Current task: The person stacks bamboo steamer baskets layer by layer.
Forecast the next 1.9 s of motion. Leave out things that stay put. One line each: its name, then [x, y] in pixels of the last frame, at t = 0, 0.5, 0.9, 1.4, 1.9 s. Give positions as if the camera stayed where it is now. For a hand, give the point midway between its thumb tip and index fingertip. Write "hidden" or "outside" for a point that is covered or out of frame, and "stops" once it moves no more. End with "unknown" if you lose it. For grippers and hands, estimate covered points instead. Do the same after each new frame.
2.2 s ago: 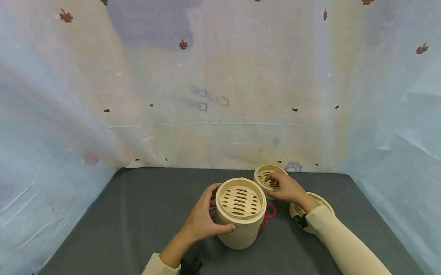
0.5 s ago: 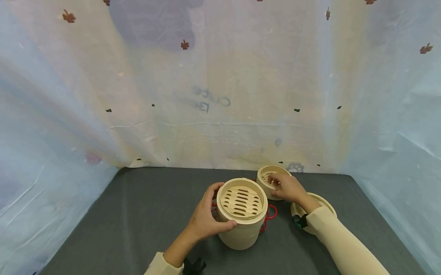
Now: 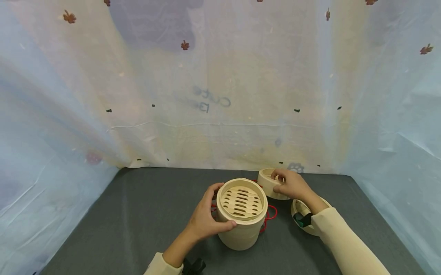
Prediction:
bamboo steamer basket with red handles: [275, 183] [275, 179] [273, 173] [268, 168] [264, 167]
right hand: [272, 186] [273, 182] [273, 177] [271, 174] [268, 175]

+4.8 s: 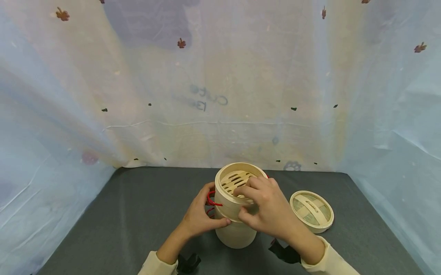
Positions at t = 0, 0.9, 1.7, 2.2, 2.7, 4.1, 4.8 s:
left hand: [223, 202] [223, 202] [224, 201] [224, 201] [225, 199] [223, 192] [224, 191]
right hand: [237, 203] [235, 206] [233, 207] [247, 192] [268, 185] [292, 214] [297, 222]

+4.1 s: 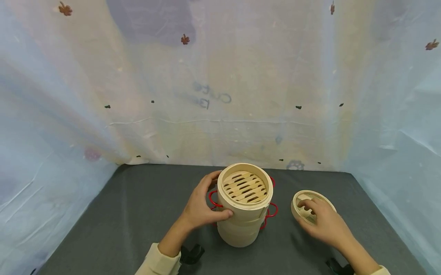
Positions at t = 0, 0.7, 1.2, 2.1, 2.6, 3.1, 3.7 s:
round woven bamboo steamer lid: [314, 210] [314, 210] [314, 210] [314, 211] [314, 211] [312, 209] [310, 202]
right hand: [295, 214] [300, 222] [299, 223] [303, 225] [304, 225] [304, 221] [303, 214]

